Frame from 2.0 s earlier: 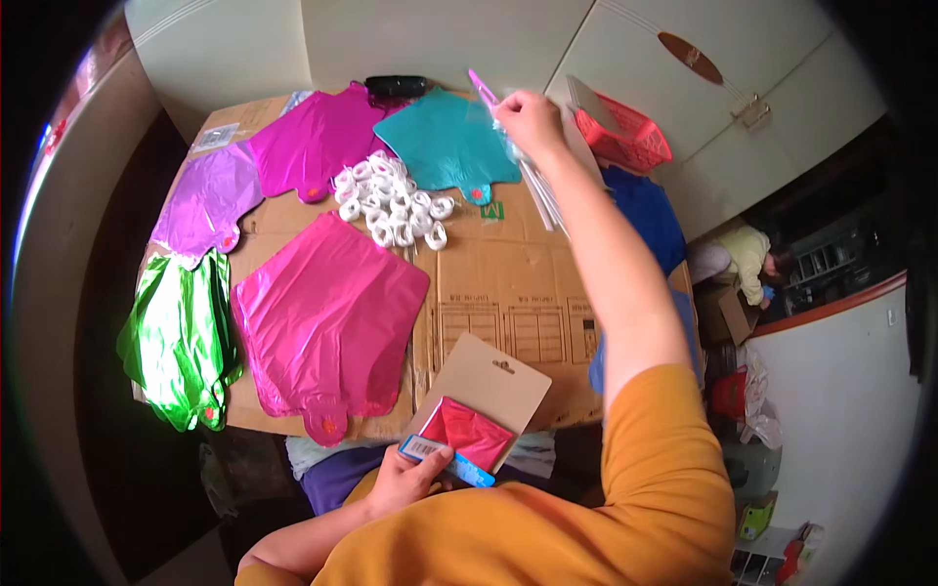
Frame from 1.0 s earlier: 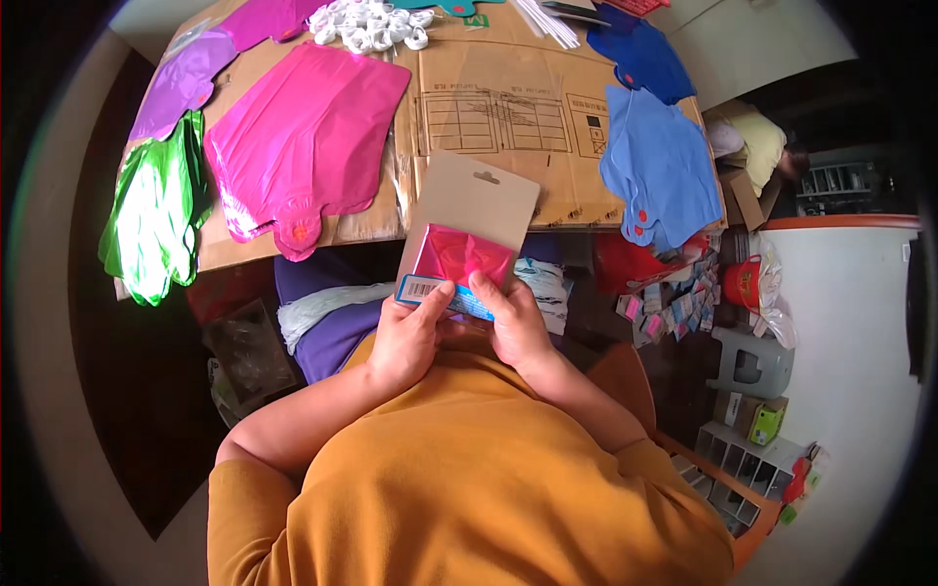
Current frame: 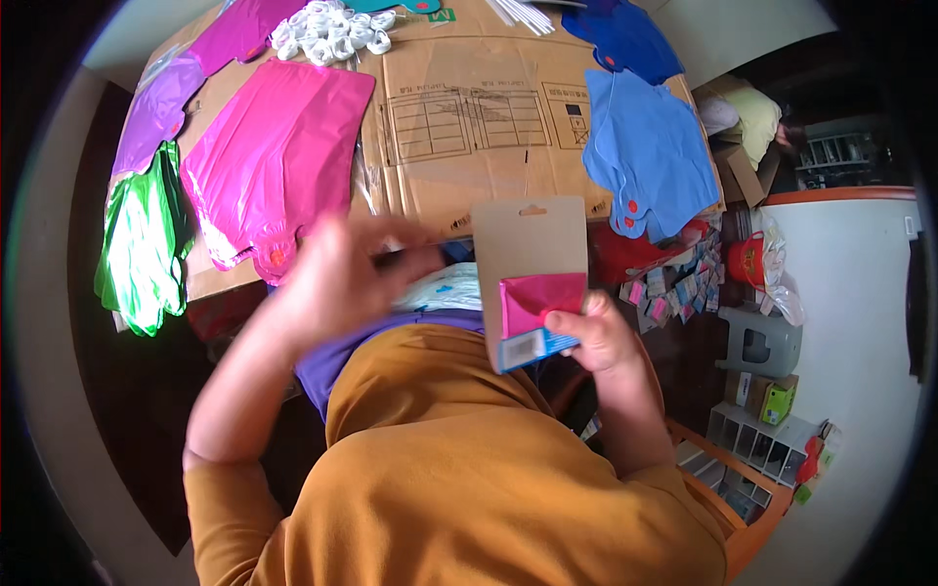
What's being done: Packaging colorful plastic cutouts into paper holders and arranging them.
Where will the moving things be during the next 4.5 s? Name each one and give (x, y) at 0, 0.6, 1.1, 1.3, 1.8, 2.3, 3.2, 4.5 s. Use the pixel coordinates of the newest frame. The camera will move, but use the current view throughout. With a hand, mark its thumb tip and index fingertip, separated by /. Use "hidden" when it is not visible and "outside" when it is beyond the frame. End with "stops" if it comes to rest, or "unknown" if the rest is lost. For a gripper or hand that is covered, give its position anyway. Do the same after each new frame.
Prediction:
brown backing card with folded pink balloons and blue label: (533, 278) (488, 243) (492, 242) (488, 252) (474, 244) (484, 235) (466, 230) (457, 220)
clear plastic packaging bag: (481, 97) (487, 102) (476, 111) (468, 135) (467, 191) (483, 194) (461, 194) (453, 197)
left hand: (420, 270)/(422, 236) (435, 150)/(431, 140) (425, 166)/(438, 159) (421, 202)/(435, 189) (426, 247)/(440, 230) (457, 237)/(466, 223) (423, 287)/(451, 272) (452, 264)/(467, 244)
right hand: (549, 316)/(542, 306) (522, 267)/(513, 265) (516, 271)/(505, 265) (508, 280)/(499, 277) (495, 269)/(484, 250) (492, 267)/(483, 248) (486, 258)/(482, 250) (505, 279)/(489, 251)

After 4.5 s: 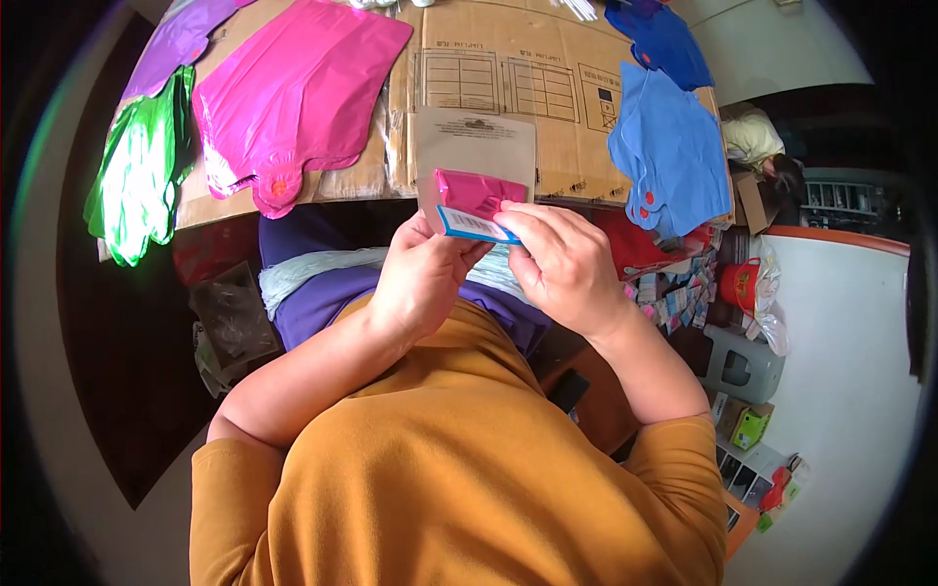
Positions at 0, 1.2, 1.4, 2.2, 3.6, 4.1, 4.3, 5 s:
brown backing card with folded pink balloons and blue label: (478, 176) (459, 154) (463, 157) (468, 155) (486, 143) (476, 151) (472, 152) (467, 153)
clear plastic packaging bag: (478, 152) (457, 134) (461, 138) (468, 152) (486, 143) (476, 151) (472, 152) (465, 150)
left hand: (465, 220)/(484, 202) (433, 219)/(451, 208) (436, 216)/(454, 213) (422, 210)/(432, 230) (443, 212)/(449, 240) (477, 180)/(484, 113) (494, 158)/(492, 82) (451, 62)/(448, 78)
right hand: (517, 245)/(506, 212) (504, 224)/(484, 182) (508, 214)/(517, 175) (500, 207)/(510, 235) (495, 220)/(489, 228) (492, 223)/(485, 225) (496, 223)/(486, 228) (503, 225)/(492, 227)

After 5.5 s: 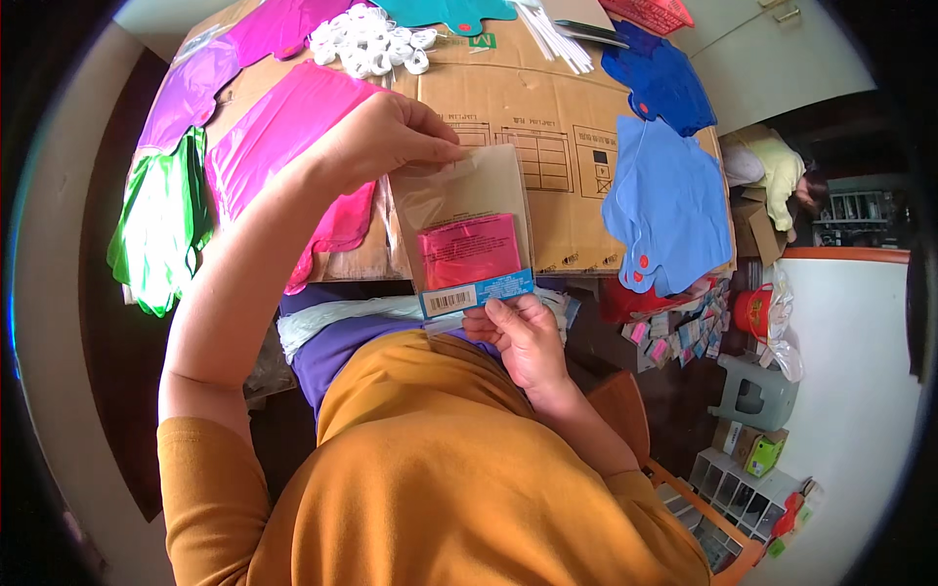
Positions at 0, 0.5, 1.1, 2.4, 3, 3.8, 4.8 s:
brown backing card with folded pink balloons and blue label: (465, 230) (463, 227) (475, 227) (484, 221) (480, 219) (470, 203) (468, 186)
clear plastic packaging bag: (462, 230) (461, 227) (469, 225) (484, 222) (480, 219) (470, 206) (466, 188)
left hand: (453, 147)/(450, 149) (437, 140)/(444, 139) (445, 142)/(447, 137) (472, 216)/(492, 183) (513, 246)/(513, 184) (467, 280)/(486, 235) (472, 262)/(488, 208)
right hand: (495, 301)/(486, 300) (497, 295)/(490, 295) (506, 295)/(498, 298) (503, 283)/(494, 299) (507, 284)/(498, 293) (505, 266)/(496, 287) (593, 170)/(588, 183)

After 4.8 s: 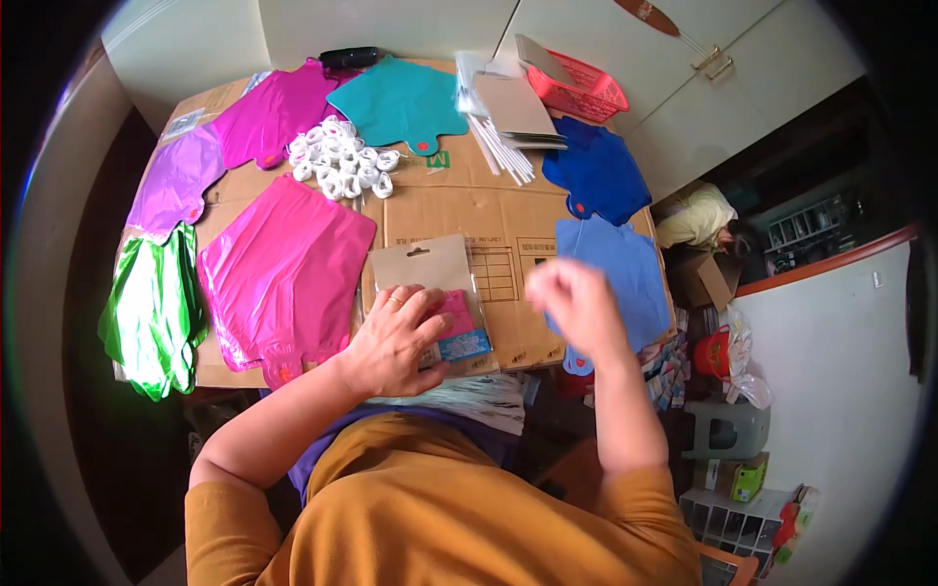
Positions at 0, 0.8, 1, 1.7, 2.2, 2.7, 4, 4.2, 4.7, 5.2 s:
clear plastic packaging bag: (431, 305) (431, 305) (434, 308) (435, 311) (435, 308) (435, 308) (444, 319) (445, 320) (442, 321) (437, 316)
white plastic straw: hidden hidden (513, 388) (486, 338) (474, 307) (485, 326) stops
thin adhesive backing strip: hidden hidden hidden hidden hidden hidden (471, 376) (472, 381) (542, 433) hidden
left hand: (439, 366)/(451, 321) (436, 360)/(443, 346) (433, 359)/(439, 349) (436, 355)/(440, 348) (434, 359)/(438, 352) (434, 358)/(456, 343) (425, 364)/(457, 356) (424, 367)/(456, 357) (424, 359)/(453, 355) (405, 381)/(411, 368)
right hand: (537, 281)/(534, 292) (546, 325)/(549, 319) (554, 402)/(557, 397) (492, 377)/(490, 362) (494, 339)/(517, 336) (501, 364)/(505, 357) (506, 369)/(513, 373) (506, 379)/(512, 382) (559, 431)/(565, 430) (490, 374)/(484, 359)

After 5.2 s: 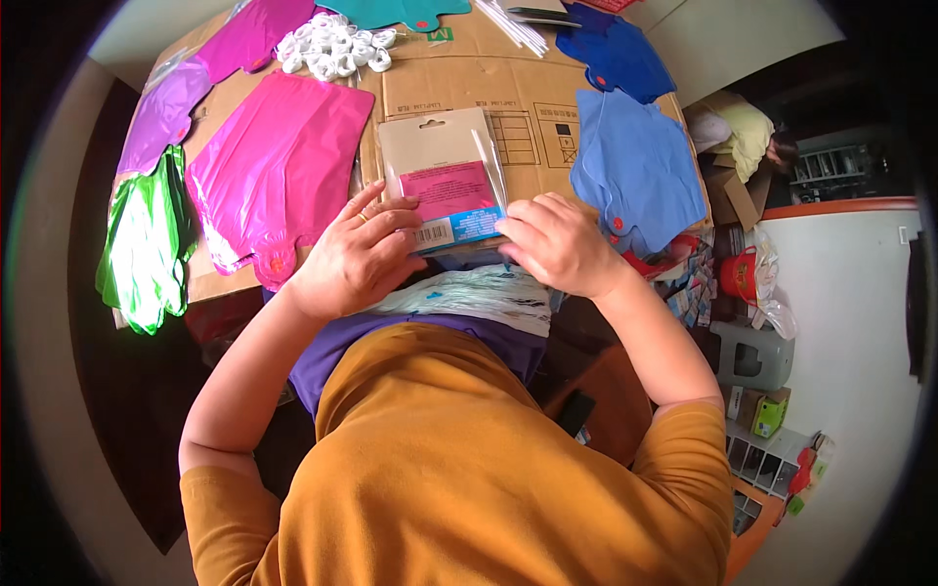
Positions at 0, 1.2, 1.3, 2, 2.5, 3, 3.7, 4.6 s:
brown backing card with folded pink balloons and blue label: (443, 179) (737, 204) (774, 237) hidden hidden hidden hidden hidden
clear plastic packaging bag: (443, 179) (737, 205) (774, 237) hidden hidden hidden hidden hidden
left hand: (411, 261)/(416, 242) (355, 244)/(355, 236) (339, 262)/(344, 251) (289, 283)/(285, 248) (277, 280)/(278, 264) (274, 279)/(274, 266) (268, 277)/(274, 261) (262, 273)/(268, 263)
right hand: (509, 248)/(501, 227) (733, 243)/(719, 240) (758, 254)/(744, 254) (677, 218)/(680, 226) (674, 222)/(678, 229) (675, 210)/(681, 217) (644, 187)/(654, 192) (674, 207)/(679, 212)

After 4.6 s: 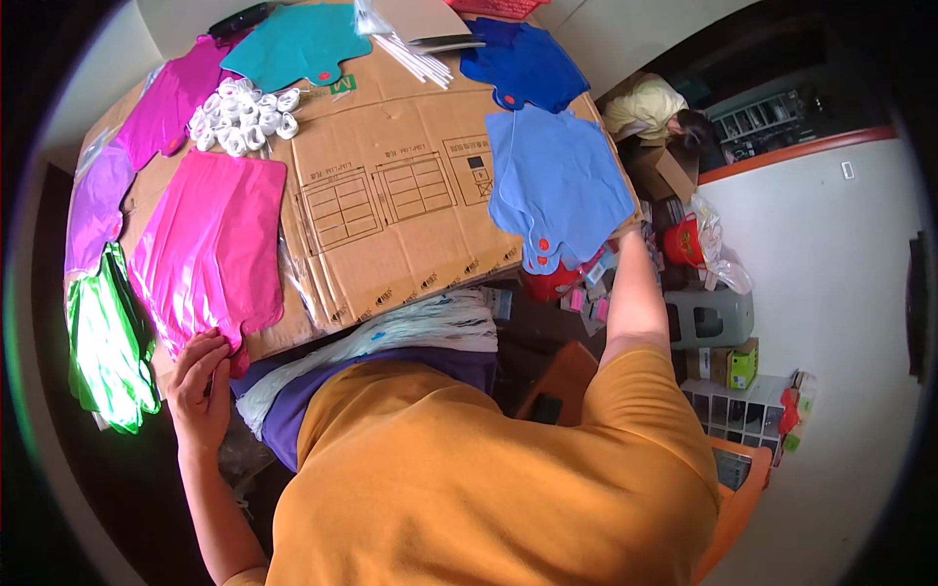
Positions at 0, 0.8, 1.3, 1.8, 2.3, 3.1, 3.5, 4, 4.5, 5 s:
pink star-shaped foil balloon: (211, 246) (211, 246) (211, 246) (211, 246) (206, 253) (201, 230) (245, 89) (524, 21) (368, 195) (362, 188)
left hand: (221, 361)/(224, 350) (215, 361)/(220, 348) (216, 356)/(221, 343) (226, 360)/(225, 348) (225, 352)/(223, 340) (229, 341)/(214, 312) (232, 332)/(191, 291) (225, 308)/(176, 234) (273, 286)/(246, 232) (268, 235)/(239, 166)
right hand: (604, 202)/(610, 205) (604, 244)/(606, 247) (648, 221)/(653, 212) (654, 231)/(656, 229) (246, 313)/(232, 309) (213, 285)/(220, 281) outside outside (417, 284)/(404, 274) (397, 297)/(391, 242)

